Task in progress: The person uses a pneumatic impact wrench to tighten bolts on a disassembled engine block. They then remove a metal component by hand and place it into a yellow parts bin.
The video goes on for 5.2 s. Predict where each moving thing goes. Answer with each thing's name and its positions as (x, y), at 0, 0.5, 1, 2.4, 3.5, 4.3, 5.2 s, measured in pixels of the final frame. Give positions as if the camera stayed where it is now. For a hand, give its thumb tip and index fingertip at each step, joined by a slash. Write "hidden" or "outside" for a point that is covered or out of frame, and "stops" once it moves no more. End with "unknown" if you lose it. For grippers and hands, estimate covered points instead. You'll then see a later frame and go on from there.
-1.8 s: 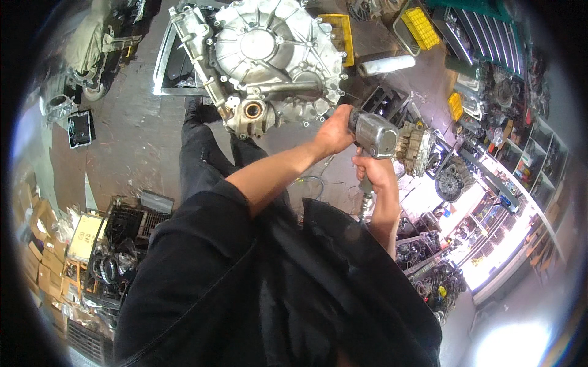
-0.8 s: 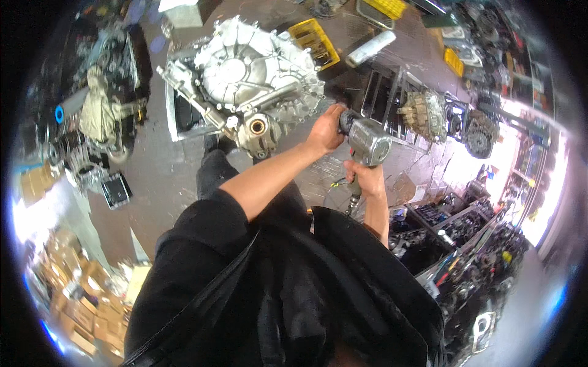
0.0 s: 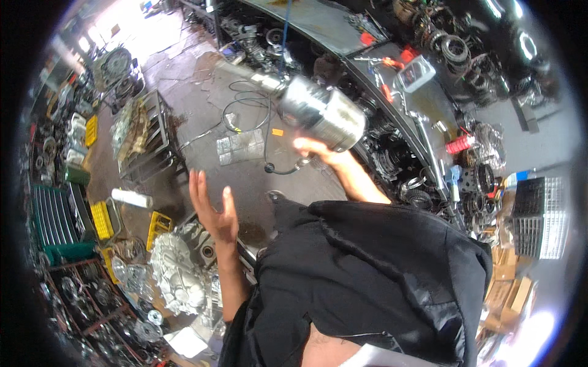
silver pneumatic impact wrench: (317, 112) (390, 83) (410, 67) hidden hidden hidden hidden
left hand: (225, 191)/(201, 174) (209, 236)/(195, 233) (90, 329)/(81, 327) (326, 335)/(328, 334) (339, 258)/(342, 259) (336, 263)/(340, 265) (329, 262)/(332, 263)
right hand: (294, 143)/(294, 136) (382, 81)/(384, 75) (373, 60)/(373, 55) (200, 239)/(196, 238) (184, 233)/(180, 233) (176, 234)/(172, 230) (163, 236)/(161, 236)

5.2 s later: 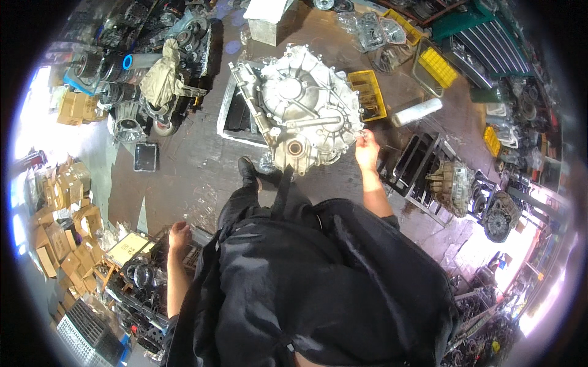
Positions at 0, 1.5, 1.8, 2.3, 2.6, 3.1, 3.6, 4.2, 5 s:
handful of metal bolts: hidden hidden hidden (253, 118) (245, 137) (237, 162) (230, 160) (229, 163) (239, 139)
left hand: (188, 226)/(186, 222) (247, 126)/(272, 127) (251, 114)/(273, 108) (240, 116)/(251, 105) (241, 115)/(253, 109) (229, 141)/(236, 143) (223, 143)/(230, 144) (221, 145)/(228, 146) (248, 126)/(264, 128)
right hand: (359, 134)/(361, 131) (277, 154)/(274, 152) (257, 133)/(266, 107) (236, 127)/(238, 107) (221, 135)/(221, 114) (359, 115)/(363, 102) (373, 100)/(374, 99) (355, 87)/(357, 91) (261, 136)/(258, 137)

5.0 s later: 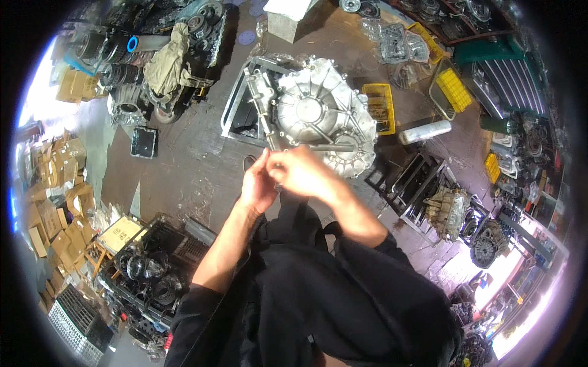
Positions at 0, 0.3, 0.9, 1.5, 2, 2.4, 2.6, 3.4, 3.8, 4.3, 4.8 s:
handful of metal bolts: (250, 165) (256, 156) (214, 171) (204, 156) (202, 158) (200, 158) (201, 157) (209, 148) (206, 150) (216, 145) (210, 136)
left hand: (262, 151)/(278, 155) (252, 145)/(265, 145) (214, 152)/(218, 160) (204, 139)/(206, 146) (200, 140)/(204, 148) (198, 141)/(202, 148) (199, 139)/(204, 146) (209, 131)/(212, 138) (205, 133)/(209, 138) (213, 123)/(223, 130) (207, 124)/(222, 123)
right hand: (276, 169)/(273, 168) (253, 169)/(248, 152) (348, 83)/(349, 76) (338, 68)/(342, 65) (318, 59)/(320, 57) (318, 68)/(315, 67) (318, 69)/(316, 68) (318, 68)/(313, 68) (318, 72)/(314, 73) (302, 67)/(298, 64) (208, 144)/(204, 136)

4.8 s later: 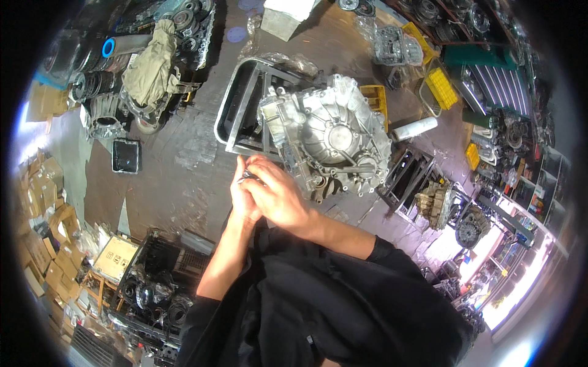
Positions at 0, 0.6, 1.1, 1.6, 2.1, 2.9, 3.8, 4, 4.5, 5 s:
handful of metal bolts: (248, 177) (252, 200) (248, 208) (243, 212) (242, 212) (231, 213) (228, 213) (231, 213) (245, 220) (247, 226)
small bunch of metal bolts: hidden hidden hidden hidden hidden hidden hidden (345, 131) (352, 142) (358, 153)
left hand: (235, 158)/(257, 158) (244, 176)/(259, 189) (241, 183)/(254, 196) (235, 187)/(248, 201) (234, 187)/(249, 202) (221, 188)/(239, 204) (218, 187)/(233, 201) (221, 187)/(236, 201) (236, 194)/(250, 209) (240, 201)/(253, 215)
right hand: (253, 190)/(248, 182) (309, 140)/(313, 135) (300, 131)/(302, 130) (316, 133)/(315, 128) (302, 126)/(305, 122) (311, 111)/(308, 105) (319, 89)/(321, 90) (343, 117)/(340, 121) (309, 158)/(309, 155) (322, 168)/(317, 160)

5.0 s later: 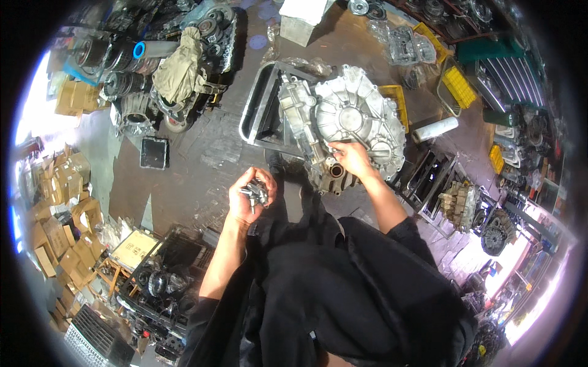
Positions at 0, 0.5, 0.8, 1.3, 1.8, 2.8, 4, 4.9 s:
handful of metal bolts: (255, 193) (269, 196) (274, 215) (272, 238) (270, 276) (318, 264) (367, 257) (351, 264)
small bunch of metal bolts: (369, 135) (376, 146) (382, 140) (392, 132) hidden hidden hidden hidden
left hand: (250, 168)/(261, 183) (263, 169)/(275, 184) (260, 190)/(275, 203) (259, 216)/(274, 227) (257, 257)/(269, 265) (302, 247)/(316, 253) (346, 246)/(361, 247) (334, 252)/(347, 254)
right hand: (337, 154)/(332, 147) (377, 127)/(373, 132) (383, 93)/(389, 92) (390, 115)/(389, 118) (344, 148)/(348, 149) (337, 155)/(338, 151) (343, 161)/(338, 158) (360, 167)/(356, 164)

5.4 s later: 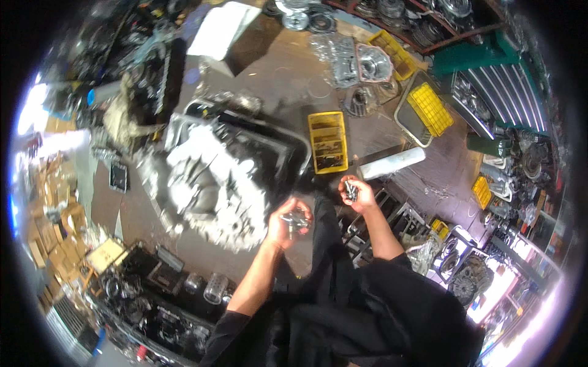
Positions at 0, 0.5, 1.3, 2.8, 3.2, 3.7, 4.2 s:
handful of metal bolts: (294, 222) (320, 149) (329, 132) hidden hidden hidden hidden
small bunch of metal bolts: (351, 191) (337, 144) hidden hidden hidden hidden hidden
left hand: (290, 197)/(302, 211) (320, 139)/(324, 144) (322, 162)/(324, 166) (189, 345)/(185, 342) (156, 318)/(154, 314) (95, 266)/(93, 262) (96, 250)/(95, 246)
right hand: (351, 181)/(343, 180) (339, 136)/(336, 136) (354, 187)/(352, 188) (161, 299)/(165, 284) (131, 274)/(136, 258) (95, 218)/(106, 199) (111, 139)/(111, 117)

